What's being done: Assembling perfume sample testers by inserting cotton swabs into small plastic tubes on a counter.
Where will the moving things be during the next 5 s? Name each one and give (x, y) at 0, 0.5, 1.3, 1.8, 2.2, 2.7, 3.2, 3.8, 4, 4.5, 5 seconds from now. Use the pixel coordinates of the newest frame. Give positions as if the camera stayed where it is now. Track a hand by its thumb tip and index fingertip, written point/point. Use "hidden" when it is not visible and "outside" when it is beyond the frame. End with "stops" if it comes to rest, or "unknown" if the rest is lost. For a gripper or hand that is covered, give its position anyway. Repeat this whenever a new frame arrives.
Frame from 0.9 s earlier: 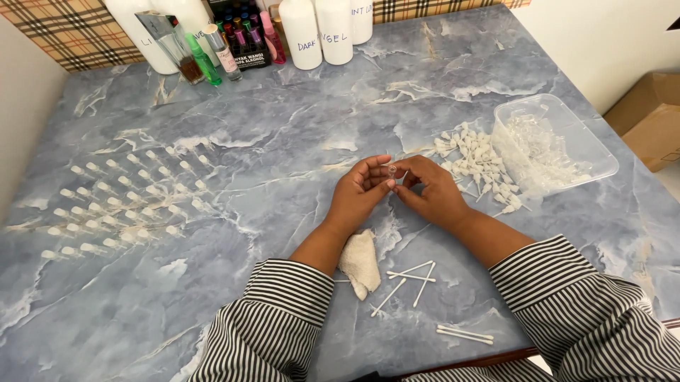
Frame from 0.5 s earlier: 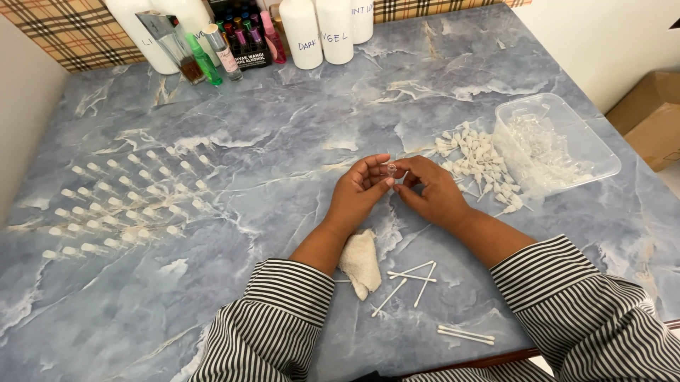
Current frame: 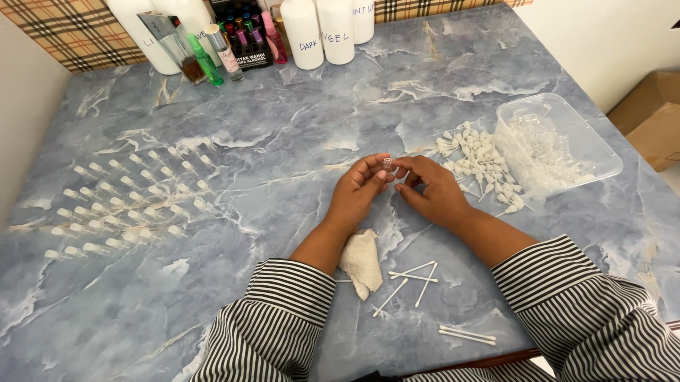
small clear sample tube: (388, 167) (394, 171) (398, 167) (397, 170) (399, 169) (393, 167) (396, 172) (392, 170) (394, 169) (396, 173) (398, 176)
left hand: (383, 173)/(387, 155) (393, 181)/(386, 156) (396, 183)/(388, 161) (393, 180)/(392, 162) (398, 184)/(391, 160) (386, 176)/(389, 160) (393, 183)/(390, 160) (389, 179)/(390, 157) (389, 180)/(391, 157) (396, 184)/(388, 158) (397, 184)/(389, 159)
right hand: (398, 185)/(393, 161) (399, 184)/(395, 160) (405, 171)/(403, 160) (406, 171)/(399, 159) (404, 174)/(398, 158) (404, 179)/(397, 159) (402, 181)/(395, 161) (402, 191)/(394, 159) (402, 192)/(396, 160) (402, 188)/(398, 164) (404, 181)/(405, 170)

